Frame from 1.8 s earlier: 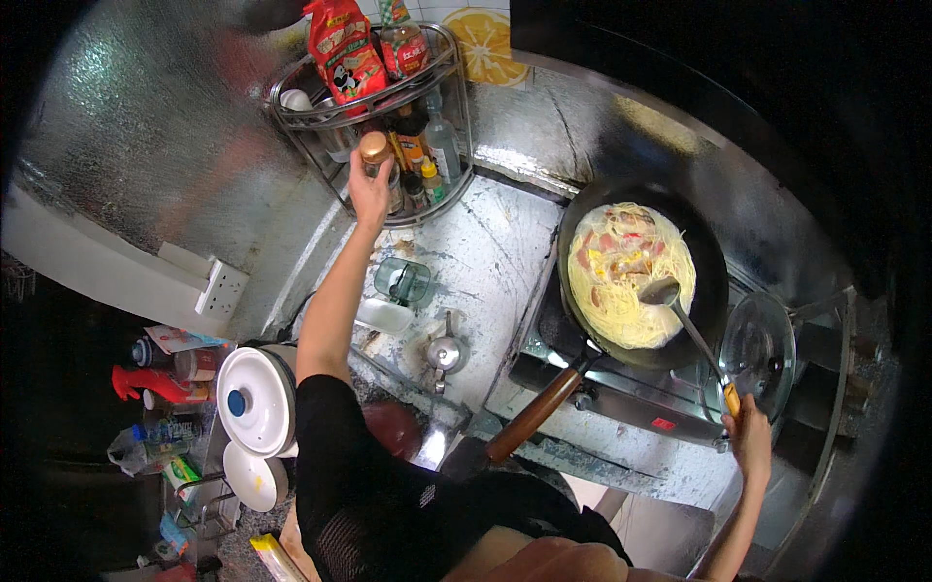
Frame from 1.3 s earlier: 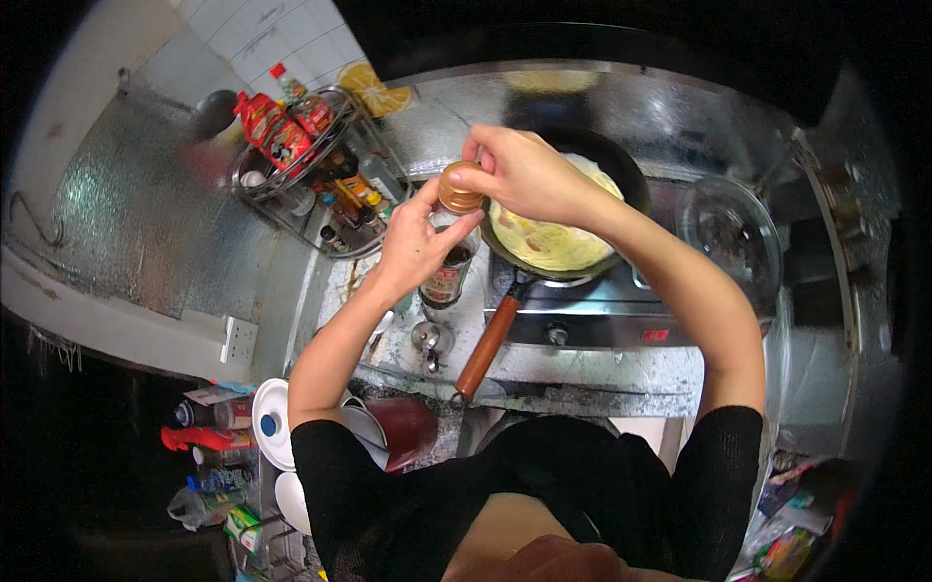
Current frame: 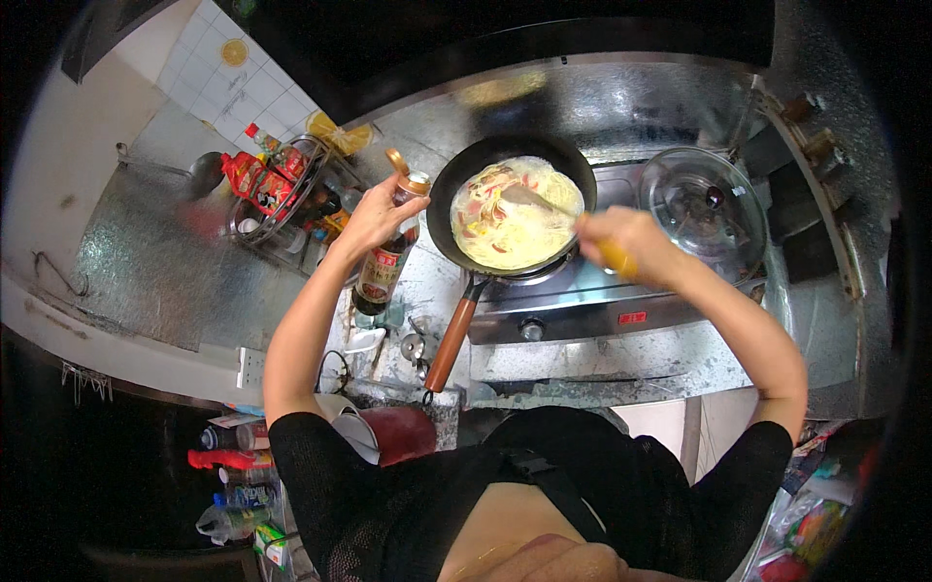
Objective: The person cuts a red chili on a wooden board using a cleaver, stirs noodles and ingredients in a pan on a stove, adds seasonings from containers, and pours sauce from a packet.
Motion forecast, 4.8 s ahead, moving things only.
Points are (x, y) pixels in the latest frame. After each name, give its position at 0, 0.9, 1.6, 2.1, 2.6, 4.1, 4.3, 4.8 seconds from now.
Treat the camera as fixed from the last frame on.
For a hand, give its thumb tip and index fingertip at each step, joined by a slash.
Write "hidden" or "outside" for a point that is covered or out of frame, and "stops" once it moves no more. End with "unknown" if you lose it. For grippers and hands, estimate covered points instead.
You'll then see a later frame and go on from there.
soy sauce bottle with flip cap: (386, 255) (405, 245) (415, 247) (411, 250) (411, 252) (402, 262) (408, 269) (405, 271)
metal spatula with yellow handle: (561, 217) (610, 182) (594, 188) (586, 193) (582, 198) (588, 204) (583, 211) (581, 202)
left hand: (426, 201)/(415, 189) (455, 203)/(443, 192) (469, 216)/(453, 199) (462, 227)/(447, 209) (459, 232)/(446, 213) (391, 240)/(384, 238) (398, 251)/(389, 247) (406, 273)/(379, 269)
right hand: (591, 248)/(586, 240) (660, 161)/(649, 176) (636, 151)/(627, 171) (626, 155)/(616, 174) (626, 159)/(616, 176) (641, 191)/(635, 200) (631, 201)/(625, 211) (644, 176)/(640, 188)

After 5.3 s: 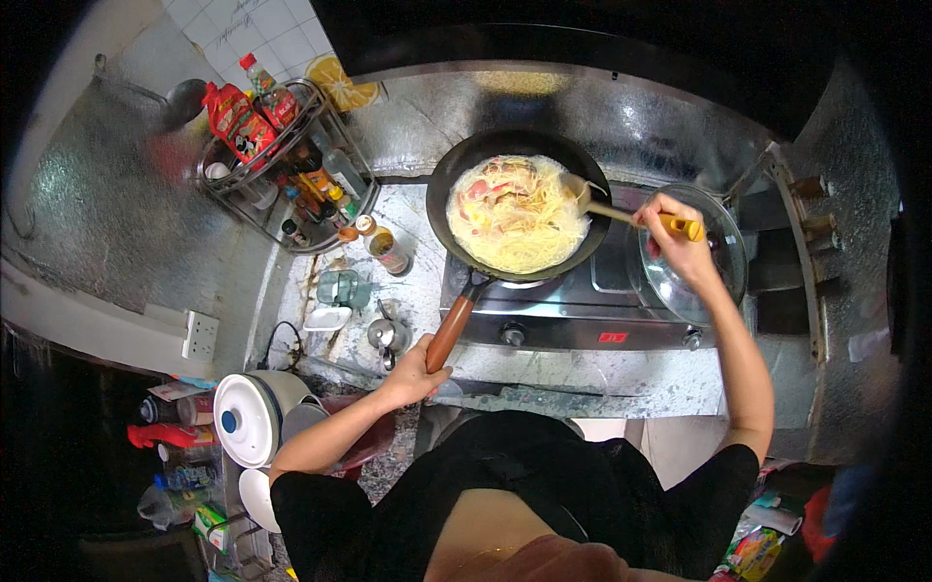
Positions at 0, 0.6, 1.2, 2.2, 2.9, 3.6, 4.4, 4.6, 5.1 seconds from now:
metal spatula with yellow handle: (622, 215) (598, 230) (528, 201) (547, 256) (586, 320) (590, 205) (612, 251) (622, 243) (596, 223)
noodles with sausage and egg: (517, 214) (513, 212) (511, 219) (513, 227) (497, 213) (510, 215) (514, 216) (524, 211) (508, 217)
right hand: (644, 211)/(644, 224) (656, 226)/(647, 233) (543, 203)/(548, 200) (584, 320)/(573, 310) (635, 406)/(620, 390) (623, 269)/(623, 261) (668, 260)/(660, 256) (681, 252)/(673, 249) (628, 231)/(622, 241)

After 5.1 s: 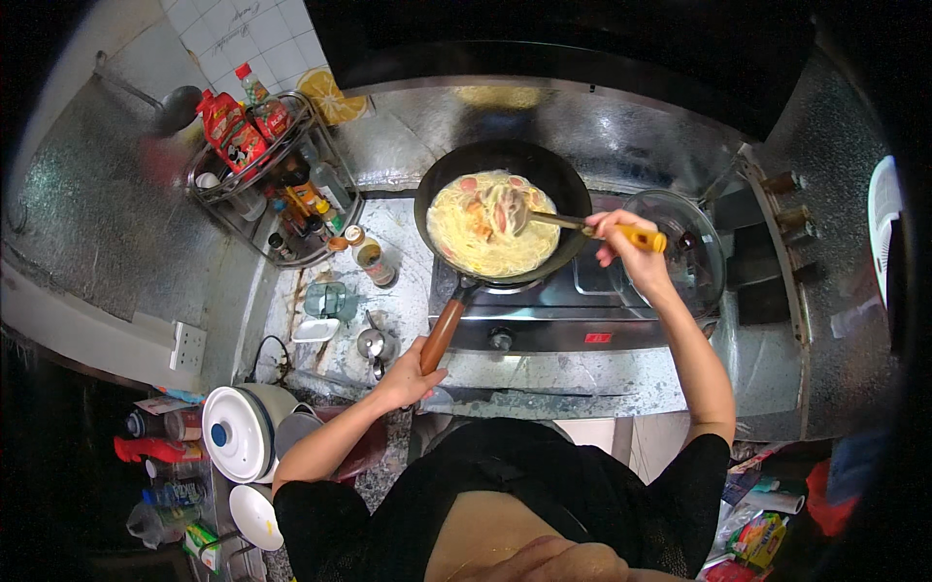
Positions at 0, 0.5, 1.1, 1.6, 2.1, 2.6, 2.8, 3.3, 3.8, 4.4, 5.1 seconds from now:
metal spatula with yellow handle: (577, 224) (571, 250) (546, 279) (563, 291) (563, 291) (563, 291) (563, 291) (563, 291) (563, 291) (559, 257) (598, 211)
yellow and green seasoning pouch: (760, 538) (760, 538) (760, 538) (760, 538) (760, 538) (759, 531) (778, 547) (741, 559) (485, 436) (392, 218) (429, 189)
noodles with sausage and egg: (492, 224) (508, 220) (520, 228) stops
left hand: (448, 374)/(437, 349) (444, 373)/(435, 349) (513, 437)/(510, 416) outside/(598, 578) (620, 566)/(646, 565) (668, 537)/(680, 530) (683, 536)/(698, 526) (679, 555)/(703, 515) (530, 508)/(496, 479) (404, 299)/(389, 283) (422, 249)/(409, 236)
right hand: (607, 229)/(602, 239) (597, 322)/(589, 308) (567, 340)/(560, 333) (632, 461)/(639, 436) (705, 525)/(719, 516) (774, 542)/(775, 542) (784, 549)/(787, 548) (757, 558)/(766, 534) (649, 488)/(634, 478) (581, 288)/(575, 280) (651, 187)/(636, 200)

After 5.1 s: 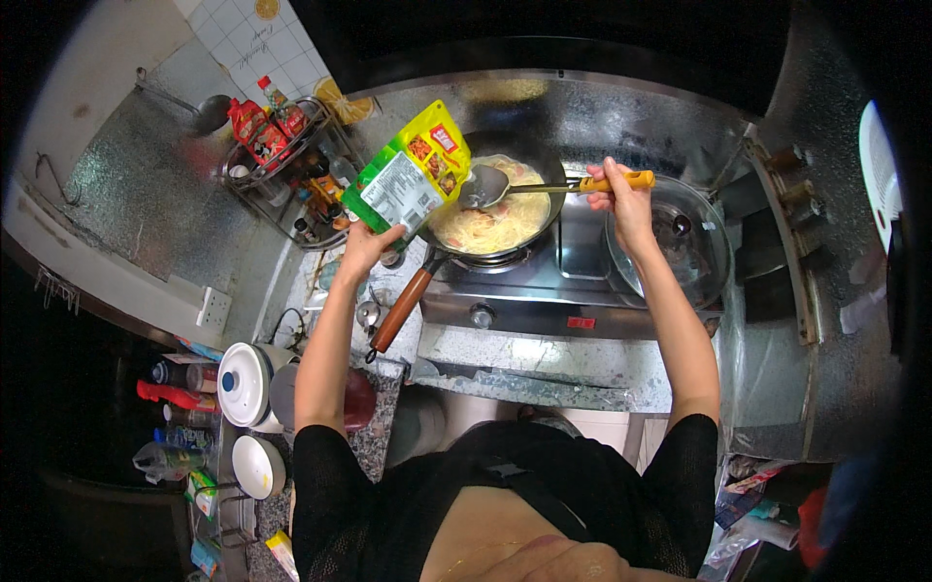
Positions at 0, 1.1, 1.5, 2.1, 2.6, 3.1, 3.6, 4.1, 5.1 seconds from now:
metal spatula with yellow handle: (556, 186) (554, 196) (554, 197) (556, 199) (554, 197) (550, 198) (554, 198) (559, 209) (509, 255)
yellow and green seasoning pouch: (411, 175) (412, 196) (409, 196) (413, 201) (404, 188) (398, 187) (390, 192) (327, 213) (377, 289)
left hand: (400, 226)/(393, 216) (397, 245)/(387, 233) (395, 250)/(385, 238) (394, 250)/(384, 242) (394, 246)/(383, 236) (387, 242)/(378, 233) (384, 246)/(376, 237) (342, 275)/(343, 254) (390, 367)/(406, 337)
right hand: (609, 159)/(598, 175) (610, 169)/(599, 183) (611, 171)/(600, 186) (613, 172)/(601, 185) (612, 171)/(601, 183) (615, 172)/(602, 185) (621, 173)/(606, 188) (598, 189)/(588, 202) (535, 300)/(517, 282)

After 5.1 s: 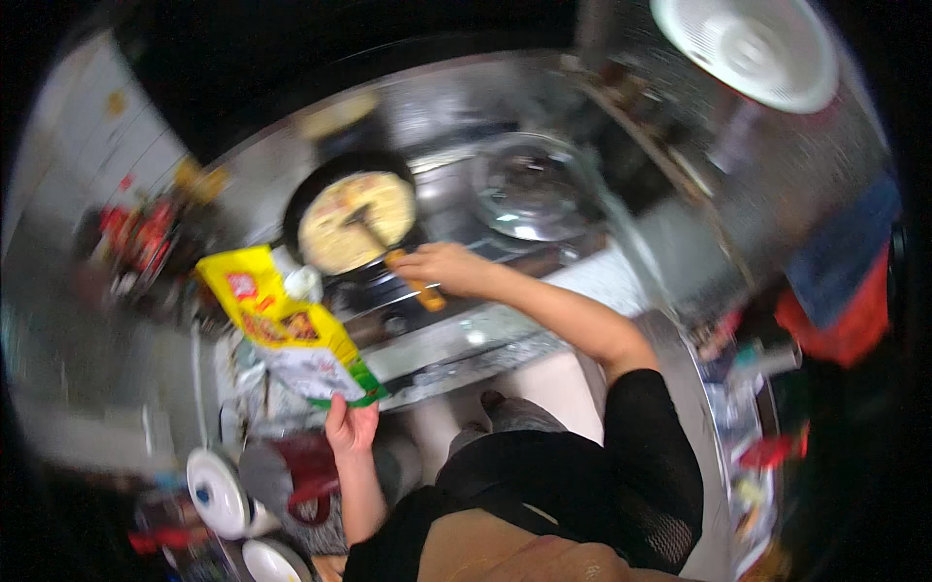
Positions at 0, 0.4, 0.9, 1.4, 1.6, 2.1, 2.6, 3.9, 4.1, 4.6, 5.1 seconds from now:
metal spatula with yellow handle: (390, 253) (389, 257) (389, 257) (389, 257) (389, 257) (389, 257) (389, 257) (424, 202) (417, 186) (363, 162) (410, 195)
yellow and green seasoning pouch: (288, 329) (562, 342) (774, 409) (755, 396) (746, 400) (746, 400) (746, 400) hidden hidden hidden hidden
noodles with sausage and egg: (355, 221) (355, 221) (355, 221) (355, 221) (355, 221) (355, 221) (355, 221) (351, 226) (347, 227) (333, 236) (342, 232)
left hand: (333, 399)/(333, 367) (519, 396)/(522, 365) (521, 437)/(509, 424) (536, 436)/(522, 425) (535, 437)/(521, 426) (483, 442)/(469, 437) (445, 470)/(430, 470) (343, 373)/(319, 364) stops
right hand: (430, 282)/(407, 273) (577, 389)/(567, 366) (742, 430)/(752, 421) (720, 410)/(743, 410) (714, 424)/(735, 424) (618, 392)/(620, 389) (515, 321)/(508, 313) (440, 172)/(441, 182) (425, 151)/(430, 165) (374, 115)/(382, 127) (425, 152)/(428, 166)

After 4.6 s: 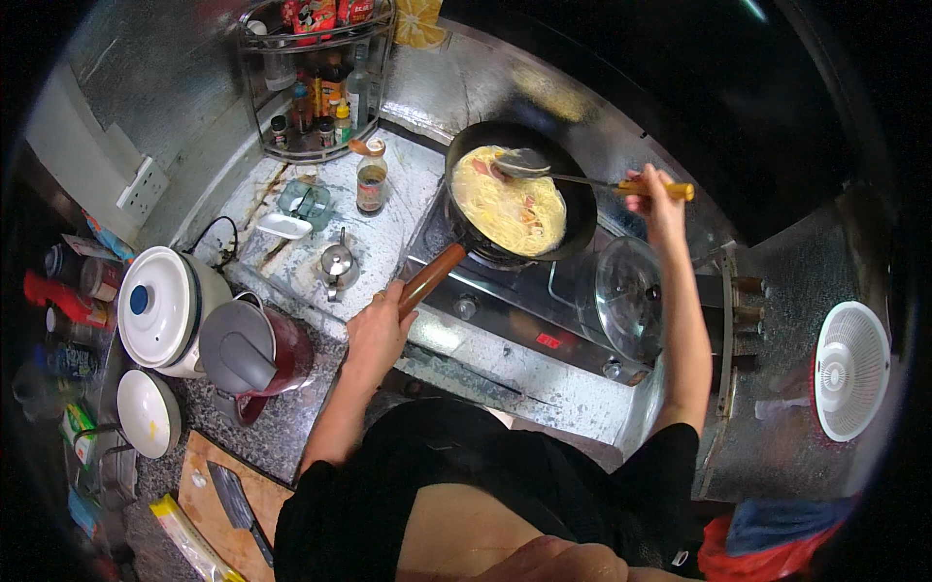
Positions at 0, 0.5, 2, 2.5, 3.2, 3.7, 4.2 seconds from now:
metal spatula with yellow handle: (594, 182) (591, 238) (592, 182) (589, 213) (622, 199) (591, 251) (594, 238)
right hand: (649, 171)/(639, 182) (640, 229)/(630, 238) (643, 169)/(634, 176) (628, 197)/(622, 205) (676, 186)/(669, 198) (637, 249)/(630, 256) (616, 277)/(606, 267)

